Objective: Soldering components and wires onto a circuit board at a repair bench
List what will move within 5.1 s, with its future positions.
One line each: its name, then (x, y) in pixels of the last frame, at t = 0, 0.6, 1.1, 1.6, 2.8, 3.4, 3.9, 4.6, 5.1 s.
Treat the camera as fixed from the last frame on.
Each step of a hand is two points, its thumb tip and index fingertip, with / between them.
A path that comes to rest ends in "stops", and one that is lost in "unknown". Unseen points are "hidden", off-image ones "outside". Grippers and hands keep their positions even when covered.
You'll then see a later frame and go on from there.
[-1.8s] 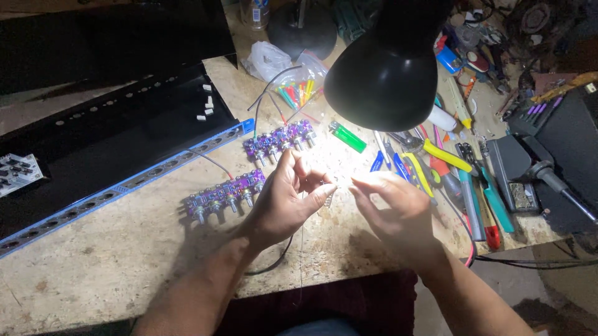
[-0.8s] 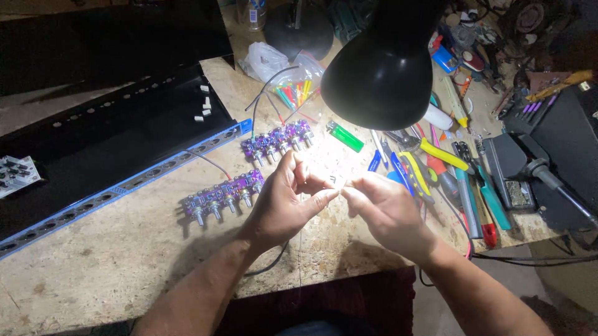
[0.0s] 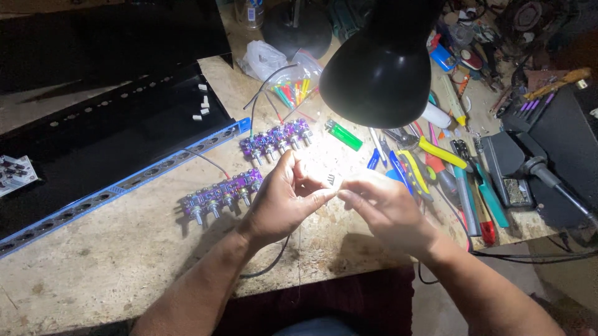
soldering iron with grey and black handle: (559, 186) (559, 186) (559, 186) (559, 186) outside (486, 234) (382, 201) (374, 203) (373, 204)
black cable with stripped end: (274, 263) (274, 262) (275, 263) (280, 248) (284, 242) (272, 252) (262, 261) hidden hidden
left hand: (332, 193)/(306, 176) (330, 192)/(306, 175) (328, 197)/(311, 174) (305, 170)/(279, 163) (300, 169)/(278, 159) (298, 172)/(281, 163) (295, 181)/(287, 174) stops
right hand: (346, 191)/(339, 194) (346, 197)/(335, 191) (343, 202)/(332, 196) (555, 193)/(541, 191) outside (500, 250)/(496, 230) (388, 205)/(386, 200) (376, 209)/(379, 201) (375, 210)/(379, 201)

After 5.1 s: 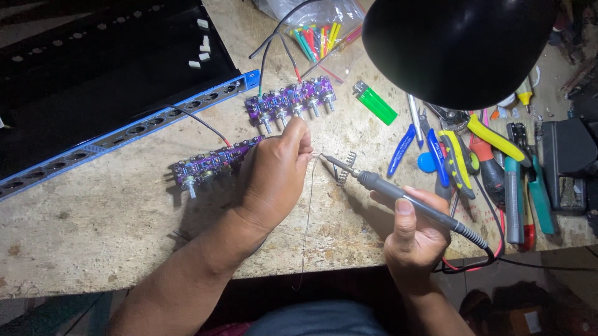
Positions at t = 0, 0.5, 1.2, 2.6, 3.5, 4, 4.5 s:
soldering iron with grey and black handle: (400, 194) (399, 194) (398, 193) (424, 193) outside outside outside
black cable with stripped end: hidden hidden hidden (265, 246) (239, 236) (224, 231) (190, 229)
left hand: (310, 157)/(302, 147) (309, 156)/(302, 148) (307, 155)/(301, 148) (322, 155)/(306, 146) (318, 150)/(311, 140) (333, 178)/(342, 123) (328, 204)/(349, 154)
right hand: (401, 202)/(406, 192) (399, 202)/(405, 191) (399, 202)/(404, 191) (427, 210)/(437, 195) outside outside (387, 209)/(388, 187)

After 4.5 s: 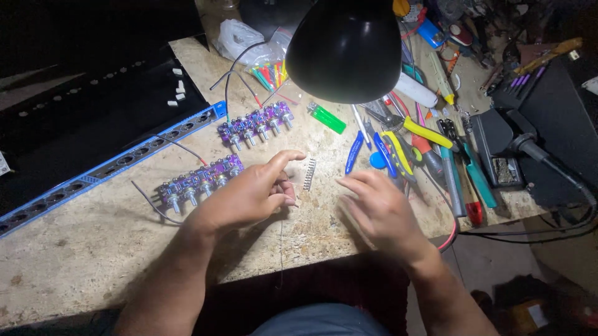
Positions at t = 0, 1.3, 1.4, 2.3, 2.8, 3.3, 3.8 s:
black cable with stripped end: (168, 219) (177, 201) (178, 200) (185, 199) (202, 219) stops
white magnifier visor: (591, 86) (591, 86) (591, 86) (591, 86) (591, 86) (543, 154) (504, 210)
left hand: (292, 203)/(304, 160) (277, 170)/(264, 148) (279, 171)/(265, 151) (283, 187)/(273, 144) (277, 178)/(272, 148) (271, 174)/(257, 139) (378, 311)/(371, 261)
right hand: (340, 200)/(337, 181) (319, 168)/(311, 171) (321, 168)/(316, 168) (323, 190)/(325, 175) outside unknown

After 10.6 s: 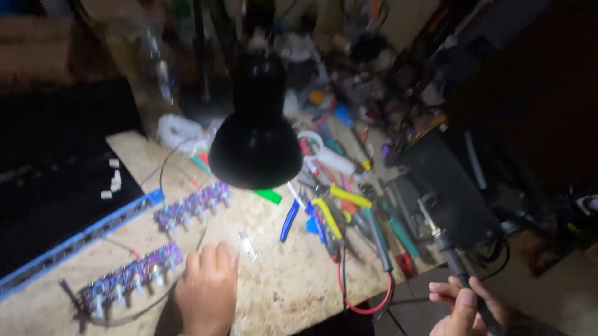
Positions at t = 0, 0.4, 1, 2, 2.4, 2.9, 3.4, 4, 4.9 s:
soldering iron with grey and black handle: (458, 269) (472, 257) (361, 268) (342, 268) (346, 274) (352, 290) (329, 287) (327, 285) (332, 275)
left hand: (233, 252)/(222, 257) (232, 239)/(229, 252) (226, 268)/(209, 222) (224, 237)/(231, 216) (231, 249)/(235, 241) (241, 259)/(233, 259) stops
right hand: (462, 297)/(468, 279) (476, 269)/(476, 256) (365, 286)/(371, 268) (344, 273)/(344, 259) (353, 276)/(352, 267) (348, 297)/(353, 284) (328, 303)/(332, 276) (326, 301)/(326, 274) (332, 291)/(328, 266)

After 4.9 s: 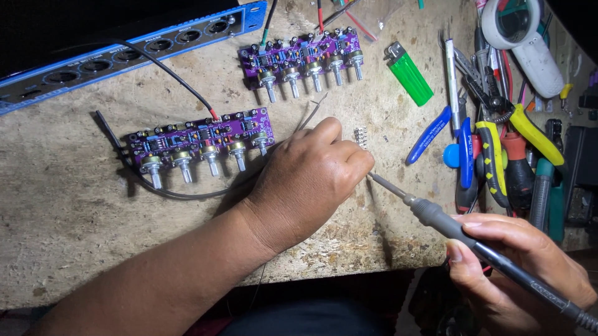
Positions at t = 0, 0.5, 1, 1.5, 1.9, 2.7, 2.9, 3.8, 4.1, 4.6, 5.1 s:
soldering iron with grey and black handle: (463, 237) (465, 236) (471, 237) (467, 233) (467, 231) (469, 231) (469, 231) (465, 213) (470, 218) (515, 258) (506, 255)
black cable with stripped end: (210, 195) (210, 195) (210, 195) (210, 195) (210, 195) (210, 195) (210, 195) (156, 194) (207, 182) (215, 180) (215, 183)
left hand: (352, 168)/(345, 176) (355, 169)/(347, 176) (354, 168)/(347, 173) (356, 167)/(348, 173) (355, 167)/(348, 173) (358, 165)/(348, 174) (359, 164)/(351, 172) (306, 105)/(305, 79) (316, 134)/(298, 124) (361, 166)/(367, 162) (358, 179)/(357, 169)
right hand: (454, 254)/(464, 223) (457, 253)/(463, 220) (462, 254)/(475, 223) (455, 249)/(468, 217) (455, 247)/(466, 217) (455, 245)/(465, 216) (455, 244)/(463, 216) (470, 240)/(480, 215) (485, 220)/(470, 212) (512, 273)/(535, 252) (501, 263)/(524, 252)

